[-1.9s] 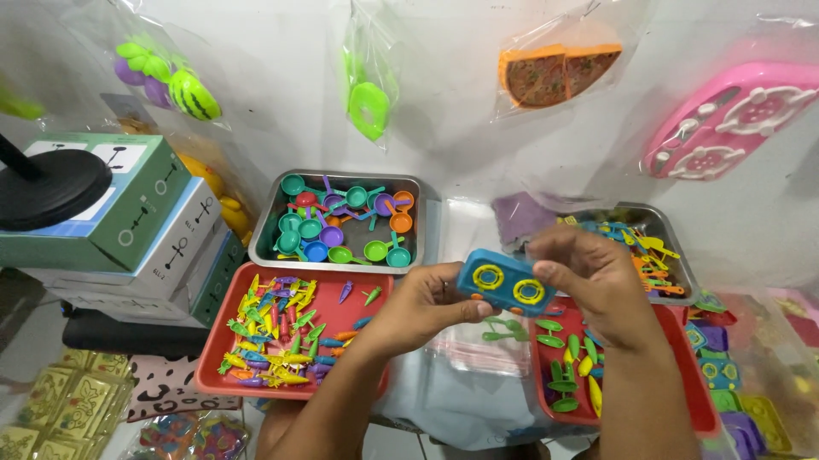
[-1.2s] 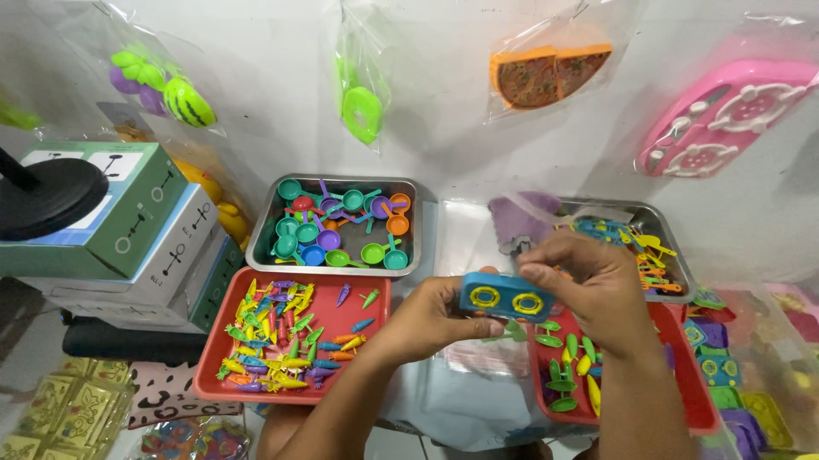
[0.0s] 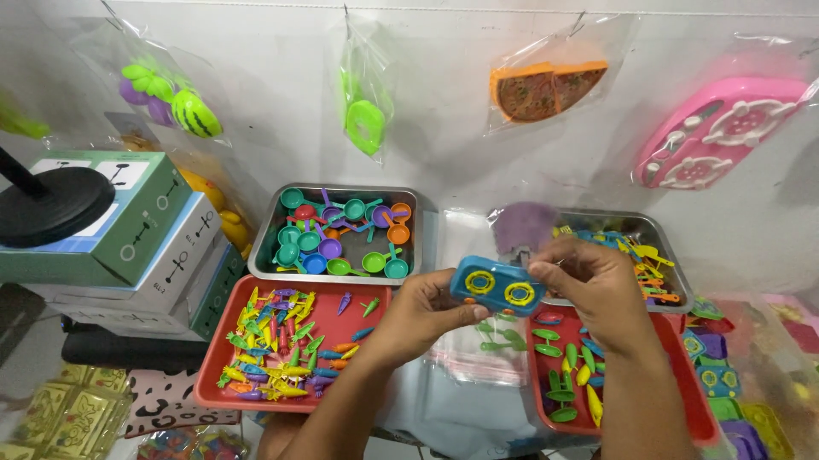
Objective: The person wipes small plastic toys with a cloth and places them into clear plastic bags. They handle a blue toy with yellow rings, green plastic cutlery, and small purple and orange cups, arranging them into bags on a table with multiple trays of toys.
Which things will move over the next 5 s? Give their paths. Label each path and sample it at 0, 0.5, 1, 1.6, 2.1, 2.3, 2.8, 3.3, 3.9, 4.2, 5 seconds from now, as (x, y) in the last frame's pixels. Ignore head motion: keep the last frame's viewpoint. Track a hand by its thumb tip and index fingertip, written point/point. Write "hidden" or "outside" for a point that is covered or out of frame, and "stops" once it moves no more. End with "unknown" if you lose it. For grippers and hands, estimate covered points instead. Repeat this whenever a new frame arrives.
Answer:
blue toy stove with yellow rings: (498, 286) (504, 299) (496, 302) (494, 308) (491, 317) (492, 316) (495, 315) (489, 321) (480, 315) (477, 298) (453, 315)
clear plastic bag: (527, 245) (530, 237) (523, 255) (523, 258) (515, 263) (516, 260) (520, 261) (517, 258) (500, 247) (483, 241) (429, 252)
left hand: (491, 315)/(494, 291) (497, 326)/(498, 299) (499, 330)/(500, 298) (499, 329)/(500, 292) (501, 323)/(507, 295) (499, 322)/(505, 299) (501, 320)/(506, 302) (500, 320)/(507, 307) (483, 290)/(492, 278) (464, 267)/(475, 257) (413, 240)/(438, 227)
right hand: (528, 269)/(531, 264) (532, 266)/(531, 257) (503, 287)/(508, 280) (510, 282)/(510, 279) (507, 291)/(510, 292) (510, 294)/(510, 290) (509, 283)/(513, 278) (518, 268)/(522, 258) (503, 264)/(497, 255) (494, 291)/(494, 246) (470, 326)/(463, 303)

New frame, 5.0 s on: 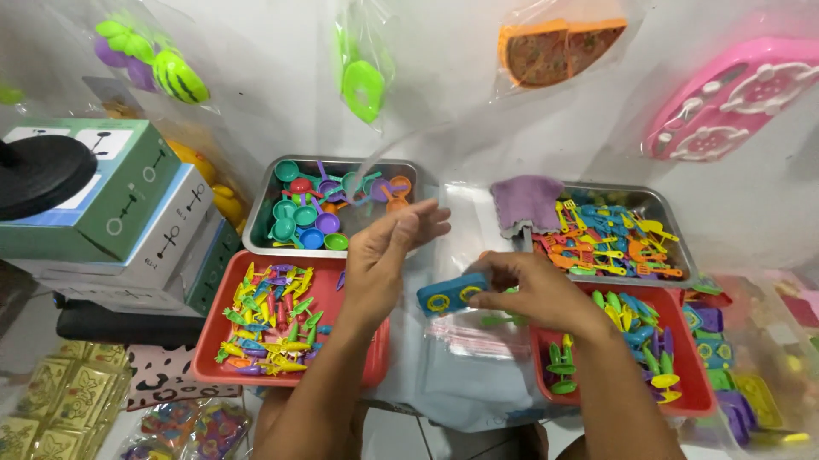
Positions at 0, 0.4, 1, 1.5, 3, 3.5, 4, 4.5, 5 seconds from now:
blue toy stove with yellow rings: (453, 295) (429, 281) (420, 276) (449, 281) hidden hidden hidden (366, 338) hidden
clear plastic bag: (429, 230) (438, 221) (420, 210) (442, 216) hidden hidden hidden (357, 286) (356, 253)
purple cloth: (526, 203) (526, 203) (526, 203) (526, 203) (526, 203) (526, 203) (526, 203) (411, 255) (433, 245)
small purple toy cup: hidden hidden hidden hidden hidden hidden (506, 197) (462, 243) (451, 268)
right hand: (470, 306)/(463, 282) (516, 255)/(515, 230) (506, 262)/(484, 244) (556, 216)/(561, 202) (556, 142)/(553, 136) (566, 119)/(570, 123) (503, 194)/(489, 188) (471, 244)/(454, 220) (436, 285)/(456, 249)

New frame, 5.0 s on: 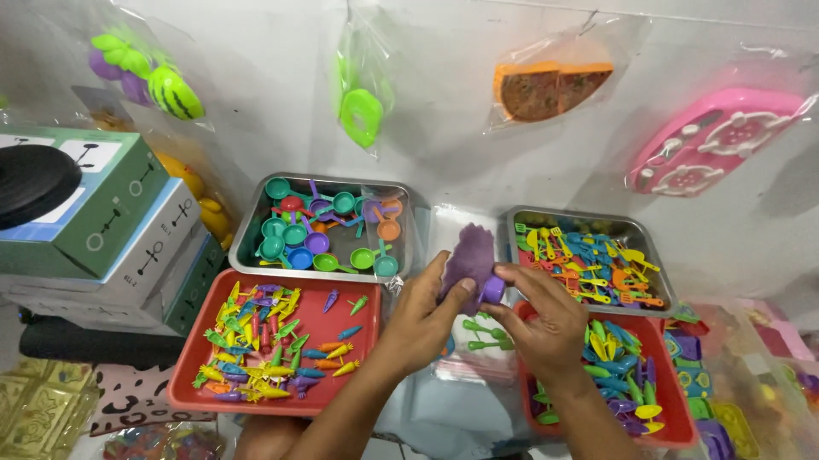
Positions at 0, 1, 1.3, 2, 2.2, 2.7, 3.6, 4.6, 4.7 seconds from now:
blue toy stove with yellow rings: hidden hidden (461, 335) hidden hidden hidden (447, 330) (426, 335) (422, 338)
clear plastic bag: (399, 275) (414, 267) (414, 268) (409, 257) (409, 260) (406, 256) (418, 267) (407, 285) (405, 285)
purple cloth: (468, 266) (487, 269) (468, 262) (478, 279) (486, 282) (497, 279) (471, 265) (542, 235) (538, 231)
small purple toy cup: (493, 290) (517, 282) (543, 275) (520, 292) hidden hidden (507, 272) (466, 309) (466, 309)
left hand: (471, 281)/(473, 283) (489, 292)/(483, 264) (458, 282)/(470, 273) (497, 296)/(499, 283) (503, 301)/(501, 278) (507, 304)/(500, 276) (479, 282)/(481, 265) (446, 260)/(434, 219) (428, 251)/(412, 217)
right hand: (477, 307)/(499, 272) (499, 297)/(515, 260) (522, 293)/(549, 256) (490, 309)/(501, 266) (505, 305)/(501, 274) (501, 306)/(515, 275) (498, 290)/(506, 258) (563, 208)/(565, 175) (563, 209)/(569, 181)

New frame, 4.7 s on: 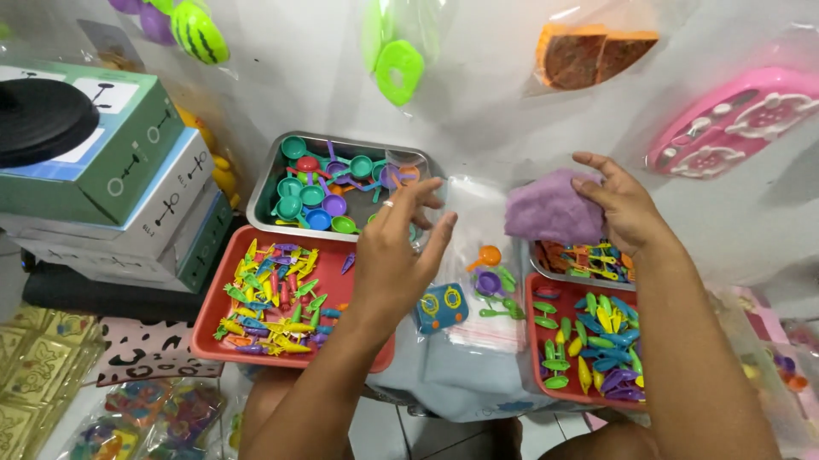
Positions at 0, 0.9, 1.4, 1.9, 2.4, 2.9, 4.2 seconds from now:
blue toy stove with yellow rings: (440, 308) (434, 305) (434, 299) (443, 284) (432, 258) hidden (520, 293)
clear plastic bag: (425, 253) (421, 251) (422, 246) (436, 244) (436, 224) (488, 224) (532, 256)
small purple toy cup: (488, 282) (487, 269) stops
green plastic cutlery set: (500, 308) (500, 308) (500, 308) (484, 290) (489, 284) (544, 278) (624, 228)
left hand: (452, 219)/(439, 181) (403, 231)/(379, 181) (394, 217)/(387, 201) (431, 205)/(433, 199) (432, 198)/(436, 190) (491, 231)/(496, 230) (555, 246)/(560, 239)
right hand: (578, 190)/(585, 163) (485, 265)/(497, 264) (488, 274)/(491, 258) (482, 317)/(484, 306) (501, 294)/(497, 282) (563, 257)/(555, 260) (665, 244)/(674, 235)

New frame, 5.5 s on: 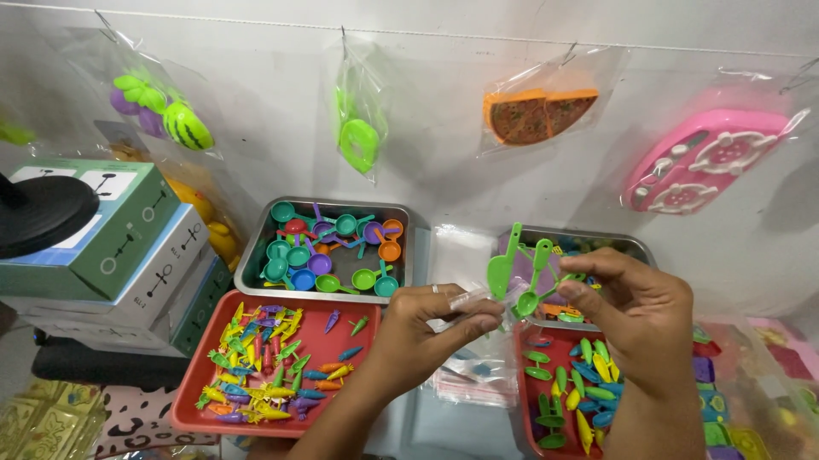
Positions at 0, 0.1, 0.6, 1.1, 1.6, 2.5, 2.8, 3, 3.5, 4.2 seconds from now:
green plastic cutlery set: (526, 277) (526, 278) (531, 279) (527, 276) (513, 255) (514, 277) (504, 288) (496, 294) (491, 304) (481, 291)
left hand: (495, 324)/(500, 309) (493, 321)/(499, 308) (493, 318)/(502, 306) (490, 307)/(496, 300) (474, 289)/(488, 284) (481, 299)/(491, 281) (486, 305)/(494, 288) (484, 303)/(494, 290) (484, 302)/(491, 285) (469, 286)/(469, 259)
right hand: (560, 289)/(566, 262) (561, 291)/(565, 264) (568, 289)/(574, 267) (561, 285)/(564, 262) (547, 267)/(554, 256) (543, 282)/(540, 262) (530, 287)/(523, 273) (518, 294)/(512, 272) (513, 300)/(501, 273) (480, 312)/(475, 273)

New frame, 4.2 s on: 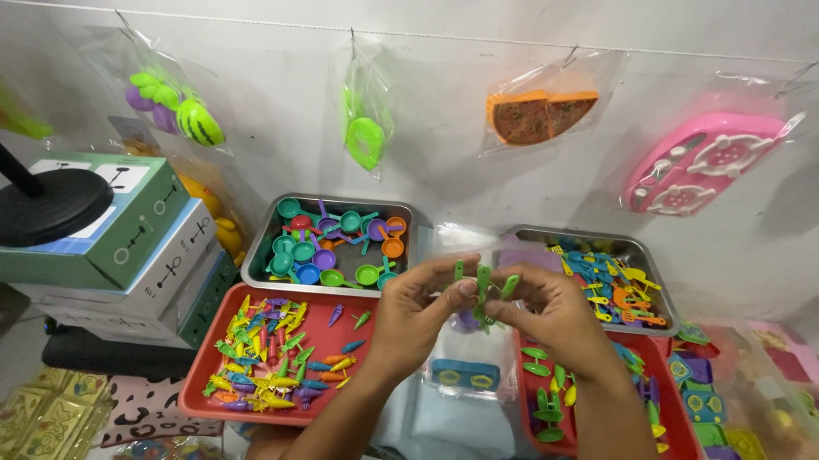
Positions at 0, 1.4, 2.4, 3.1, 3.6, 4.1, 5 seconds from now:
blue toy stove with yellow rings: (466, 374) (455, 345) (462, 346) (469, 359) (473, 367) stops
clear plastic bag: (471, 326) (481, 290) (488, 295) (488, 303) (491, 307) (494, 305) (507, 298)
green plastic cutlery set: (484, 290) (482, 288) (495, 295) (496, 309) (497, 319) (505, 318) (502, 308)
left hand: (472, 285)/(473, 258) (481, 303)/(481, 284) (492, 309)/(496, 299) (497, 307)/(501, 302) (500, 310)/(505, 303) (497, 305)/(503, 301) (503, 328)/(506, 314)
right hand: (483, 311)/(478, 272) (500, 292)/(504, 253) (512, 277)/(518, 262) (503, 290)/(507, 272) (493, 294)/(494, 276) (506, 279)/(502, 278) (515, 278)/(514, 274)

